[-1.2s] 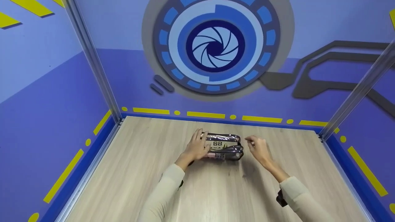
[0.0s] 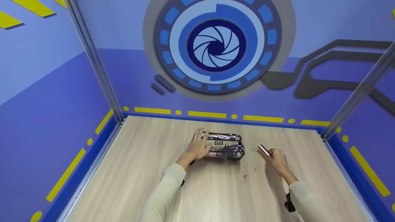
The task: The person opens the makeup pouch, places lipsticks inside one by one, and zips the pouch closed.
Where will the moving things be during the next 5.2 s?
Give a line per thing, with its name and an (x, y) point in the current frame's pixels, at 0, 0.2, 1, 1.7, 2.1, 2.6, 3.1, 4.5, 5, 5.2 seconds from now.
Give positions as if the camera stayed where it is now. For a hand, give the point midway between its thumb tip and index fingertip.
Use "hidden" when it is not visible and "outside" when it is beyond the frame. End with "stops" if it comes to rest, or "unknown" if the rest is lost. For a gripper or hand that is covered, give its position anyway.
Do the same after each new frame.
metallic rose-gold lipstick: (265, 150) (259, 143) (227, 145) hidden hidden hidden hidden hidden hidden hidden
left hand: (212, 138) (212, 138) (212, 138) (216, 140) (205, 144) (203, 145) (202, 146) (227, 143) (218, 139) (209, 139)
right hand: (270, 156) (265, 148) (232, 145) (245, 153) (245, 152) (247, 150) (245, 144) (230, 143) (233, 142) (233, 141)

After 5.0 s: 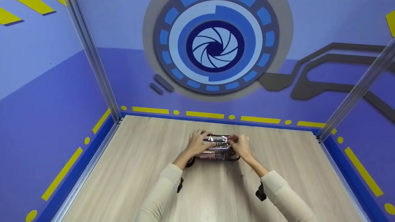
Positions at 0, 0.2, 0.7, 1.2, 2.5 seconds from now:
left hand: (216, 139) (207, 139) (211, 146) (216, 146) (216, 150)
right hand: (230, 142) (231, 141) (227, 136) (223, 136) (220, 171)

